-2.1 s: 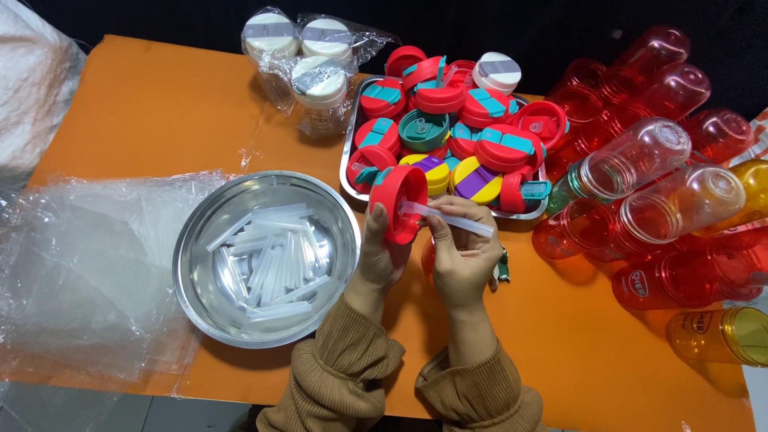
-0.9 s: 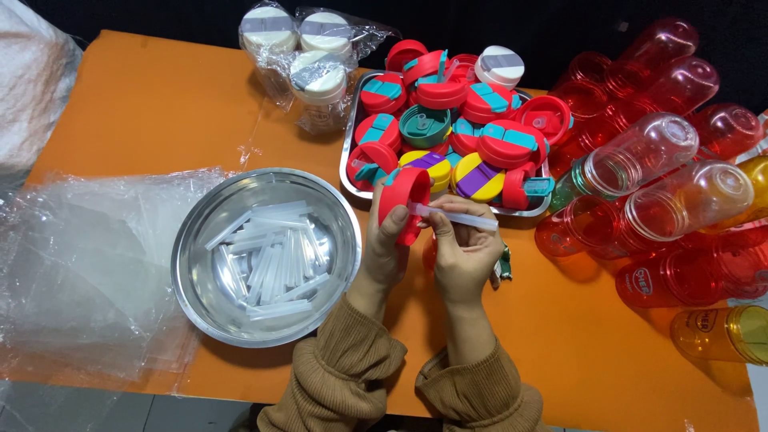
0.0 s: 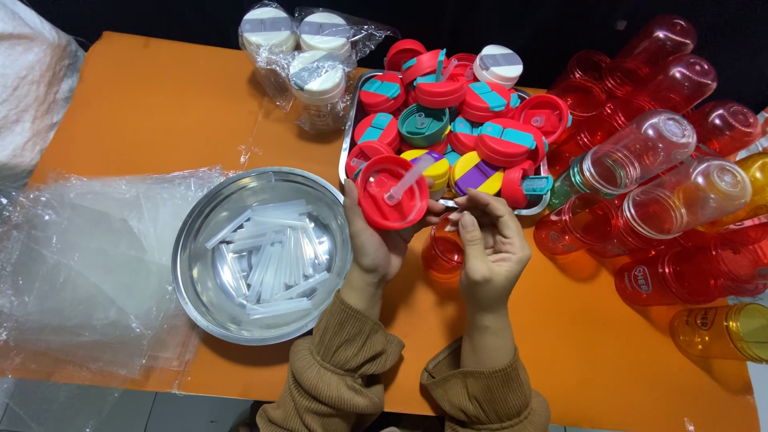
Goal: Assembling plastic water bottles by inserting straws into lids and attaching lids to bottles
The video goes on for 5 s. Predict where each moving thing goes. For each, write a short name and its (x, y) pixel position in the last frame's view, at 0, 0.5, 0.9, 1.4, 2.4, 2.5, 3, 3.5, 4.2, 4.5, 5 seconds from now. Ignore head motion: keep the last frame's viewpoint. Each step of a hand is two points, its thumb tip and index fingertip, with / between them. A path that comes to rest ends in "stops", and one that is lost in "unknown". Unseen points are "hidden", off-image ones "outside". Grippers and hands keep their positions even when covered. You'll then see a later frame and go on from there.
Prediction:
red lid with teal flip tabs: (392, 193) (415, 209) (439, 213) (440, 217) (542, 216) (517, 218) (483, 216) (476, 225) (468, 213) (497, 262) (490, 223)
translucent plastic straw: (410, 178) (410, 198) (415, 184) (410, 189) (484, 220) (469, 225) hidden hidden hidden hidden hidden
transparent red bottle: (446, 248) (446, 248) hidden hidden (472, 229) (468, 232) (465, 248) (455, 274) (451, 238) (468, 312) (469, 267)
left hand: (340, 184)/(415, 173) (368, 175)/(413, 185) (406, 201)/(411, 175) (422, 203)/(423, 195) (477, 259)/(459, 188) (484, 261)/(472, 188) (473, 242)/(470, 190) (451, 247)/(452, 238) (471, 243)/(454, 193) (467, 269)/(472, 244) (478, 265)/(470, 213)
right hand: (465, 216)/(470, 195) (388, 253)/(450, 176) (408, 244)/(472, 179) (405, 247)/(460, 175) (502, 243)/(559, 177) (479, 244)/(521, 178) (450, 230)/(471, 188) (454, 250)/(454, 205) (437, 222)/(454, 184) (473, 303)/(460, 249) (489, 271)/(492, 234)

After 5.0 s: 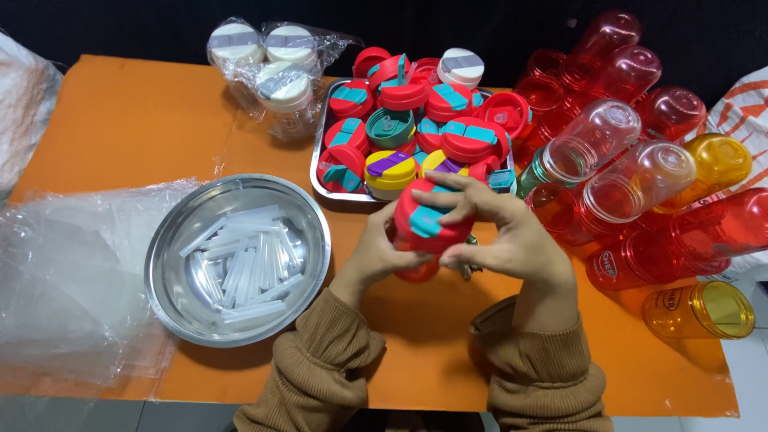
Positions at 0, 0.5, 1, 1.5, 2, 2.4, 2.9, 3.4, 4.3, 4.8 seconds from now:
red lid with teal flip tabs: (433, 216) (421, 236) (415, 197) (427, 203) (424, 222) (425, 217) (424, 231) (416, 230) stops
transparent red bottle: (419, 259) (407, 287) (407, 231) (418, 244) (422, 271) (420, 252) (414, 245) (407, 248) stops
left hand: (439, 260)/(430, 211) (412, 266)/(417, 236) (423, 221)/(407, 183) (441, 244)/(418, 206) (428, 274)/(425, 225) (435, 259)/(427, 206) (422, 270)/(406, 204) (314, 316)/(314, 295) (63, 351)/(14, 350) (2, 376)/outside
right hand: (439, 262)/(442, 227) (442, 275)/(422, 242) (411, 221)/(401, 188) (420, 231)/(435, 177) (429, 266)/(419, 190) (422, 256)/(420, 185) (422, 266)/(416, 205) (296, 255)/(287, 219) (90, 332)/(88, 294) (63, 313)/(52, 306)

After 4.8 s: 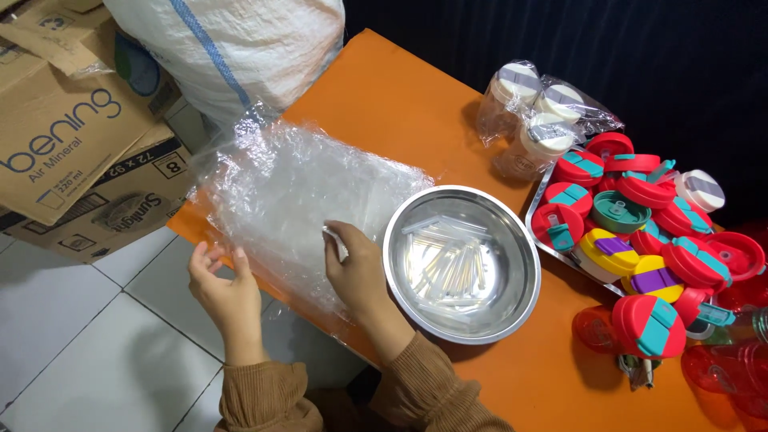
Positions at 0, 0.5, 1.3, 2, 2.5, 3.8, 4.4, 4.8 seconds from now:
clear plastic bag: (300, 222) (374, 217) (588, 353) (583, 374) (617, 362) (637, 322) (609, 295) (594, 291)
left hand: (243, 255)/(205, 246) (339, 247)/(338, 240) (560, 307)/(554, 300) (582, 303)/(581, 300) (580, 269)/(570, 268) (658, 342)/(671, 308) (605, 285)/(620, 274) (598, 282)/(613, 274)
right hand: (326, 235)/(324, 226) (460, 254)/(461, 236) outside outside/(747, 376) outside (762, 339)/(715, 324) (741, 374)/(693, 334) (680, 368)/(694, 306)

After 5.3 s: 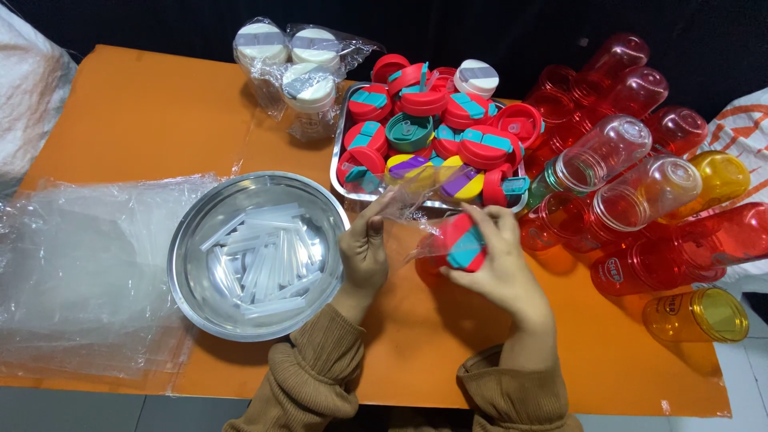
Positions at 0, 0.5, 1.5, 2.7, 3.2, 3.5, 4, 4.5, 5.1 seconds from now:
red lid with teal flip tabs: (466, 244) (591, 241) (481, 240) (453, 235) (444, 236) (438, 227) (443, 231) (438, 243) (441, 252)
transparent red bottle: (438, 253) (523, 224) (439, 239) (429, 239) (427, 252) (425, 250) (433, 261) (430, 272) (429, 270)
clear plastic bag: (414, 212) (427, 212) (444, 224) (433, 239) (426, 261) (429, 266) (436, 260) (439, 257) (453, 237)
left hand: (377, 217)/(391, 195) (395, 226)/(404, 201) (435, 274)/(446, 231) (456, 269)/(417, 206) (445, 275)/(424, 202) (445, 269)/(405, 196) (412, 227)/(425, 197) (416, 218)/(424, 224) (423, 199)/(431, 206)
right hand: (448, 278)/(464, 207) (563, 253)/(602, 204) (447, 267)/(494, 211) (449, 271)/(444, 197) (431, 277)/(445, 200) (473, 273)/(498, 214) (456, 236)/(469, 204) (470, 229)/(460, 215) (501, 215)/(487, 203)

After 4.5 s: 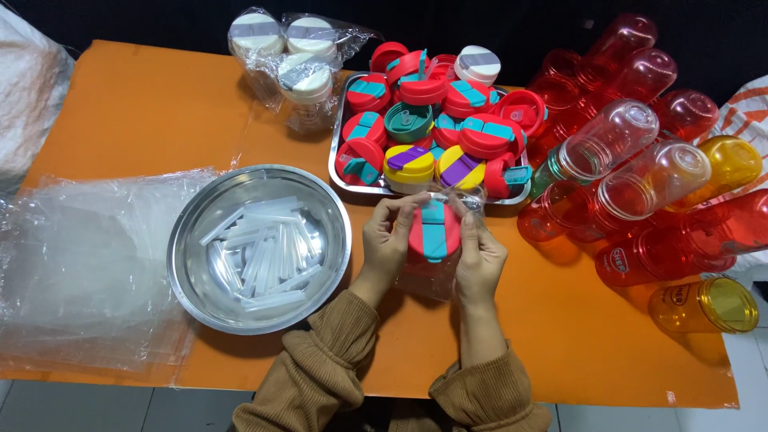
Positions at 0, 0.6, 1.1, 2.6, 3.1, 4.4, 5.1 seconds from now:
clear plastic bag: (434, 244) (447, 222) (441, 201) (440, 200) (441, 203) (438, 211) (435, 217)
left hand: (410, 204)/(419, 210) (415, 183)/(424, 191) (411, 167)/(419, 171) (414, 197)/(419, 179) (418, 195)/(423, 180) (397, 183)/(404, 190) (401, 180)/(411, 196)
right hand: (465, 215)/(456, 200) (496, 199)/(482, 187) (487, 184)/(472, 175) (467, 227)/(463, 194) (445, 217)/(456, 203) (483, 199)/(483, 207) (480, 207)/(470, 208)

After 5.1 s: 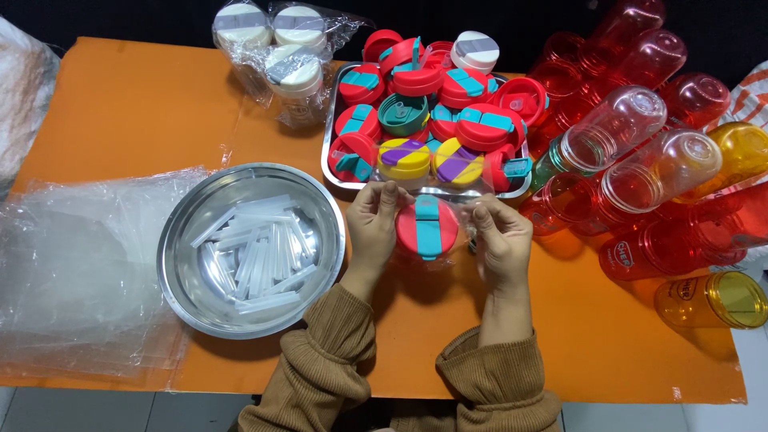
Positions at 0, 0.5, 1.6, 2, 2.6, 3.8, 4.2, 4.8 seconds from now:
clear plastic bag: (430, 217) (431, 217) (434, 217) (432, 220) (429, 227) (427, 235) (426, 238) (418, 236)
left hand: (392, 181)/(404, 196) (390, 182)/(405, 183) (392, 184)/(407, 203) (395, 190)/(414, 210) (421, 190)/(398, 218) (400, 205)/(405, 218) (393, 206)/(395, 223) (370, 197)/(371, 213)
right hand: (476, 206)/(466, 207) (507, 193)/(481, 190) (460, 212)/(456, 220) (469, 211)/(452, 226) (466, 206)/(462, 220) (459, 221)/(461, 243) (471, 204)/(493, 204) (403, 267)/(453, 216)

